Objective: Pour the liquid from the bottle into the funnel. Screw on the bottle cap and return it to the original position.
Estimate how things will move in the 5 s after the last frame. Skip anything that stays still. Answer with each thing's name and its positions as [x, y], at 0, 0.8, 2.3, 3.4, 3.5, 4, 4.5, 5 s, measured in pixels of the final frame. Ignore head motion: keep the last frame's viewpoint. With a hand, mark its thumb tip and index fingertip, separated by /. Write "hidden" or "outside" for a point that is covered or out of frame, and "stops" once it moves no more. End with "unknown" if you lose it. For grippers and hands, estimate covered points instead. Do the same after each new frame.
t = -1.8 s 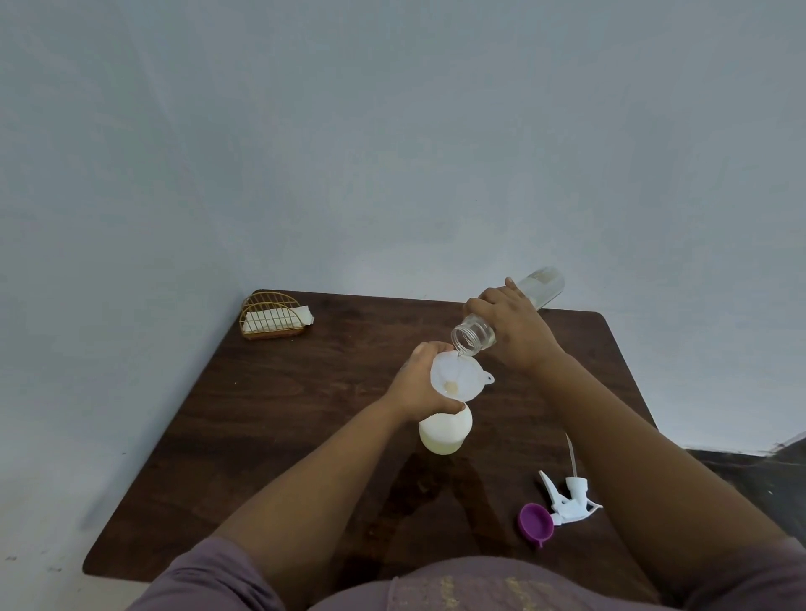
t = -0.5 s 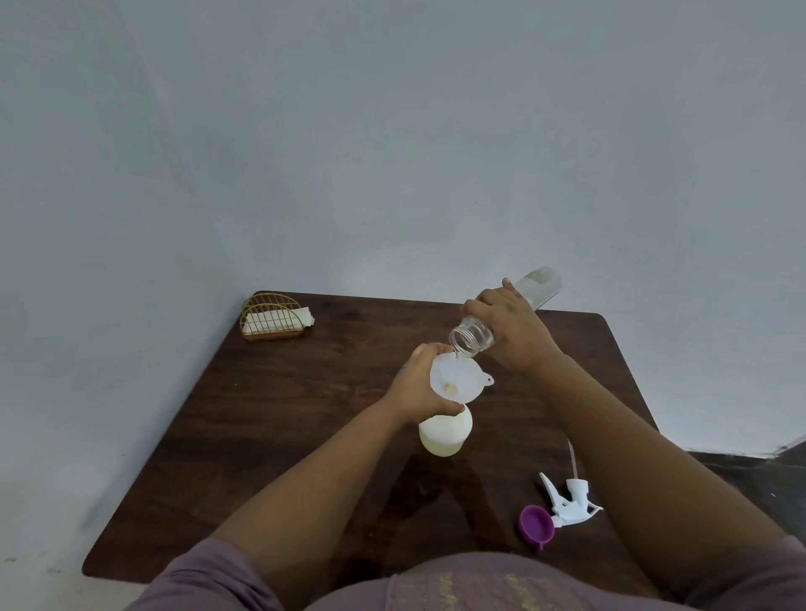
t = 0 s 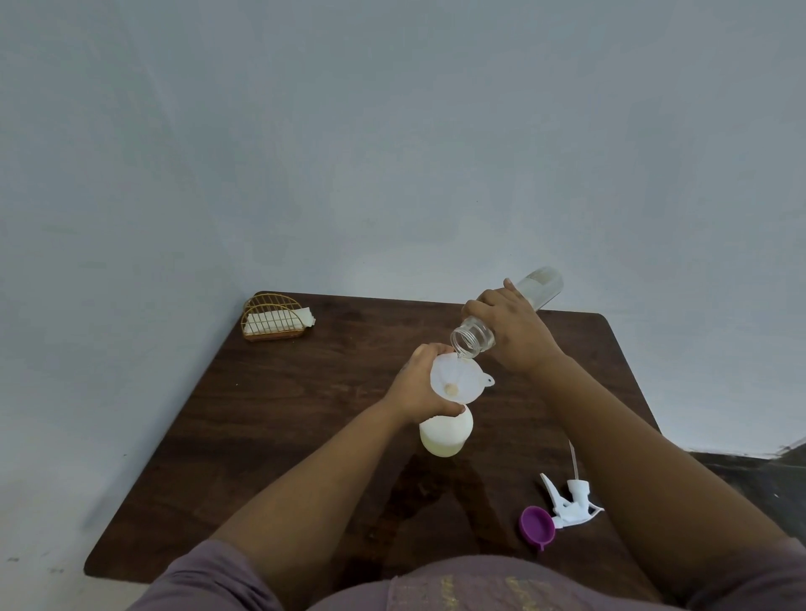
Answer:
clear drinking bottle: [509, 310] [508, 312] [517, 386] [373, 461] [367, 459] [358, 460] [359, 467] [361, 466]
purple bottle cap: [536, 527] [536, 527] [536, 527] [502, 533] [499, 538] [373, 424] [335, 429] [346, 427]
left hand: [466, 403]/[449, 348] [466, 406]/[447, 349] [457, 403]/[430, 345] [401, 464]/[392, 424] [397, 463]/[390, 425] [385, 463]/[384, 422] [378, 455]/[380, 420] [371, 469]/[379, 416]
right hand: [486, 340]/[470, 319] [486, 342]/[469, 321] [495, 387]/[523, 348] [511, 533]/[515, 513] [507, 541]/[513, 523] [369, 427]/[402, 413] [341, 425]/[353, 398] [339, 435]/[384, 445]

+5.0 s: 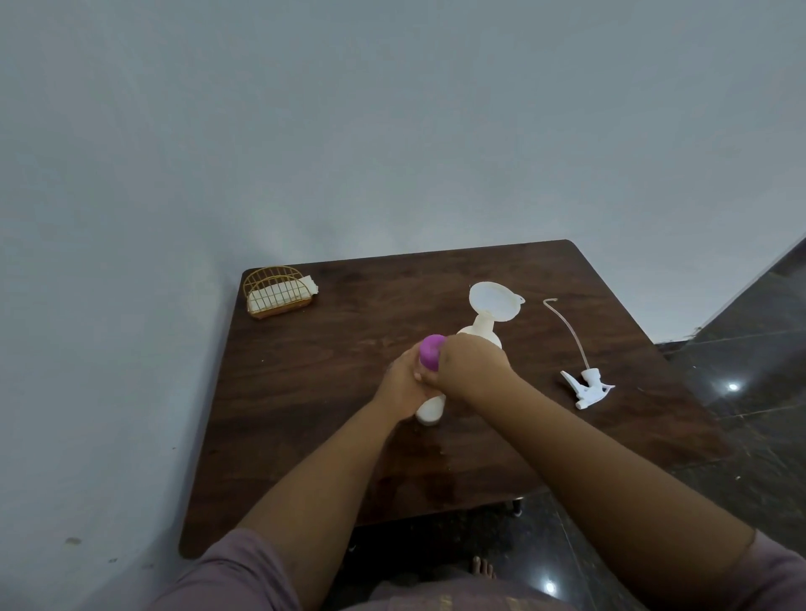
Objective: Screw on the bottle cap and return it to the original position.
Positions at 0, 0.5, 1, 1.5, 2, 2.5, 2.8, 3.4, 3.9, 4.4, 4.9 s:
clear drinking bottle: [431, 392] [431, 393] [429, 393] [429, 393] [430, 396] [431, 397] [429, 396] [430, 397] [428, 397] [426, 390] [396, 322]
purple bottle cap: [433, 352] [429, 350] [425, 350] [422, 350] [422, 354] hidden hidden hidden hidden [435, 351] [393, 271]
left hand: [443, 391]/[433, 348] [450, 381]/[442, 349] [445, 376]/[438, 350] [446, 374]/[437, 355] [447, 394]/[440, 371] [451, 380]/[430, 351] [449, 377]/[435, 358] [444, 374]/[436, 362] [441, 378]/[430, 367] [466, 392]/[425, 357] [401, 303]/[388, 289]
right hand: [419, 364]/[454, 366] [415, 346]/[440, 344] [409, 351]/[438, 339] [420, 346]/[435, 345] [413, 343]/[437, 344] [419, 342]/[435, 346] [417, 341]/[436, 343] [434, 349]/[440, 342] [426, 341]/[440, 342] [426, 365]/[427, 336] [386, 290]/[384, 258]

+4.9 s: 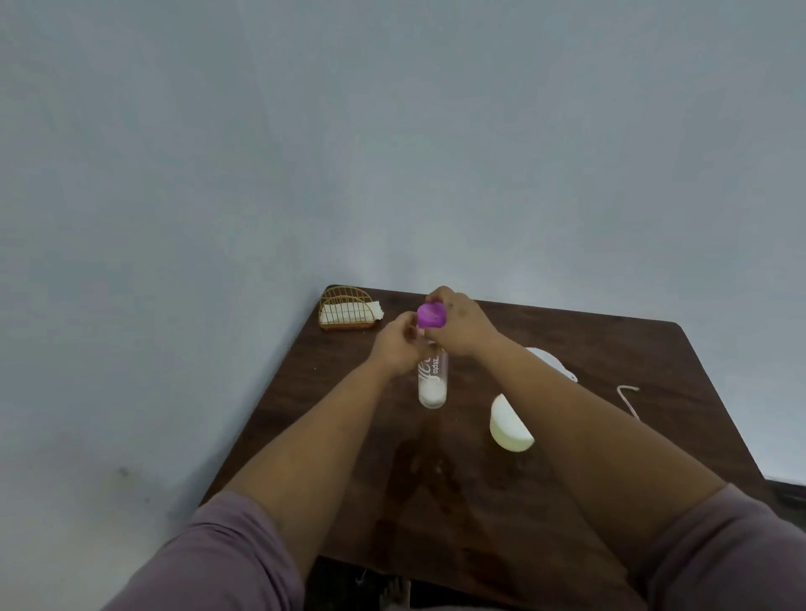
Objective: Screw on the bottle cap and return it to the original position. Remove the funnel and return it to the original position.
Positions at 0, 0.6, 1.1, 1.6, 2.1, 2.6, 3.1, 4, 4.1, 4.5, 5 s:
clear drinking bottle: [432, 365] [411, 289] stops
purple bottle cap: [432, 315] [410, 250] stops
left hand: [436, 348]/[427, 330] [418, 272]/[409, 247] [415, 276]/[403, 249] [413, 268]/[394, 241] [420, 266]/[404, 240] [503, 334]/[491, 314] [511, 395]/[495, 356] [531, 398]/[524, 380] stops
right hand: [421, 331]/[429, 300] [406, 261]/[413, 241] [410, 264]/[414, 246] [414, 261]/[409, 242] [426, 266]/[425, 244] [518, 330]/[519, 302] [549, 369]/[566, 357] [560, 358]/[555, 341] [561, 359]/[557, 341] [565, 359]/[565, 341] [566, 360]/[566, 342]

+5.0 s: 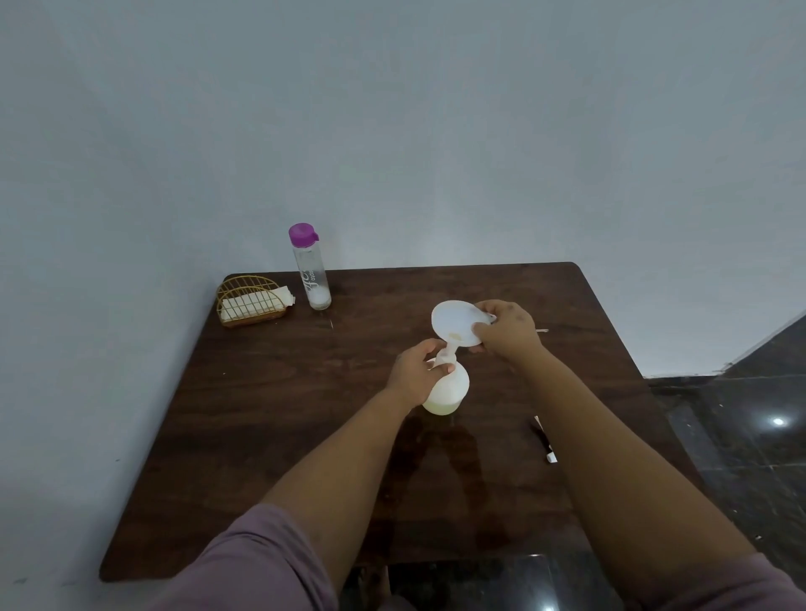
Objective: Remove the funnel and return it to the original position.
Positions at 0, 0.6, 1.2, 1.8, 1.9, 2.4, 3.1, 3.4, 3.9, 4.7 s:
white plastic funnel: [460, 324] [455, 323] [447, 331] [451, 332] [450, 331] [453, 326] [455, 306] [416, 288] [388, 263] [394, 283]
left hand: [451, 365]/[445, 346] [451, 364]/[444, 344] [452, 366]/[441, 346] [452, 367]/[443, 347] [452, 366]/[443, 347] [451, 364]/[443, 343] [451, 353]/[436, 328] [389, 274]/[399, 290] [366, 246]/[373, 253] [390, 289]/[382, 271]
right hand: [479, 324]/[478, 304] [475, 324]/[474, 303] [470, 324]/[467, 305] [470, 327]/[466, 308] [471, 326]/[468, 307] [473, 323]/[471, 303] [478, 312]/[471, 296] [432, 273]/[437, 271] [414, 247]/[411, 261] [408, 283]/[410, 276]

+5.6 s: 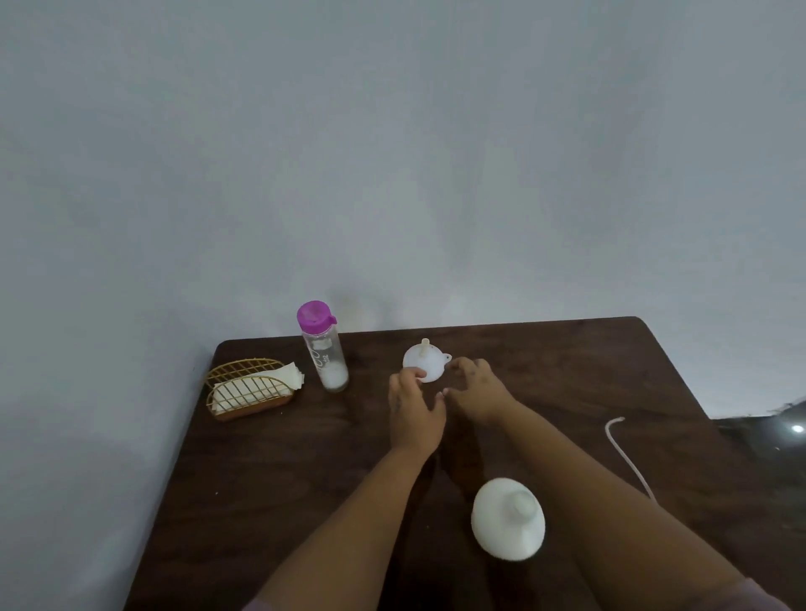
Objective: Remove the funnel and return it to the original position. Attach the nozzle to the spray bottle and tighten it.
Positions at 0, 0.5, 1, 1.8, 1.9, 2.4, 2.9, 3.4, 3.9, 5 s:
white spray nozzle with tube: outside outside outside outside outside outside outside outside outside [576, 596]
left hand: [441, 393]/[425, 374] [526, 448]/[528, 430] outside/[632, 605] outside outside outside outside/[527, 609] outside/[521, 603] outside/[522, 609] [498, 598]/[491, 569]
right hand: [445, 387]/[448, 362] [537, 456]/[536, 429] outside/[707, 589] outside outside outside outside outside outside outside/[593, 595]

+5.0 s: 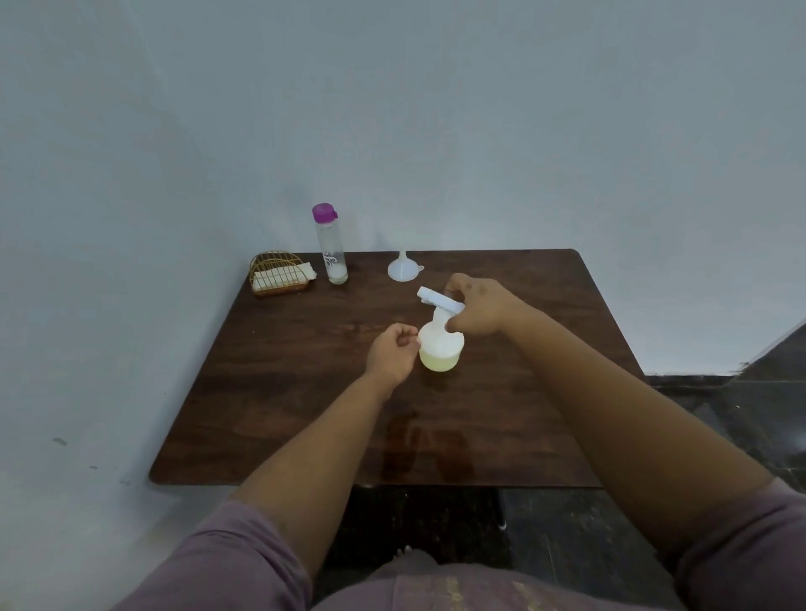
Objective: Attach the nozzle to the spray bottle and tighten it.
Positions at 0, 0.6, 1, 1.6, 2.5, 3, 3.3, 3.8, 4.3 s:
white spray nozzle with tube: [442, 302] [447, 252] [453, 270] [440, 291] [443, 297] stops
left hand: [414, 339]/[413, 331] [451, 314]/[440, 290] [452, 317]/[452, 309] [449, 318]/[450, 311] [446, 318]/[448, 302] [447, 319]/[445, 302] [444, 322]/[444, 303] [446, 318]/[446, 309] [443, 318]/[446, 300]
right hand: [449, 323]/[450, 301] [444, 270]/[448, 258] [449, 289]/[453, 280] [433, 307]/[446, 302] [431, 319]/[444, 300] [437, 310]/[443, 300] [427, 315]/[451, 315] [440, 307]/[443, 308] [435, 311]/[452, 306]

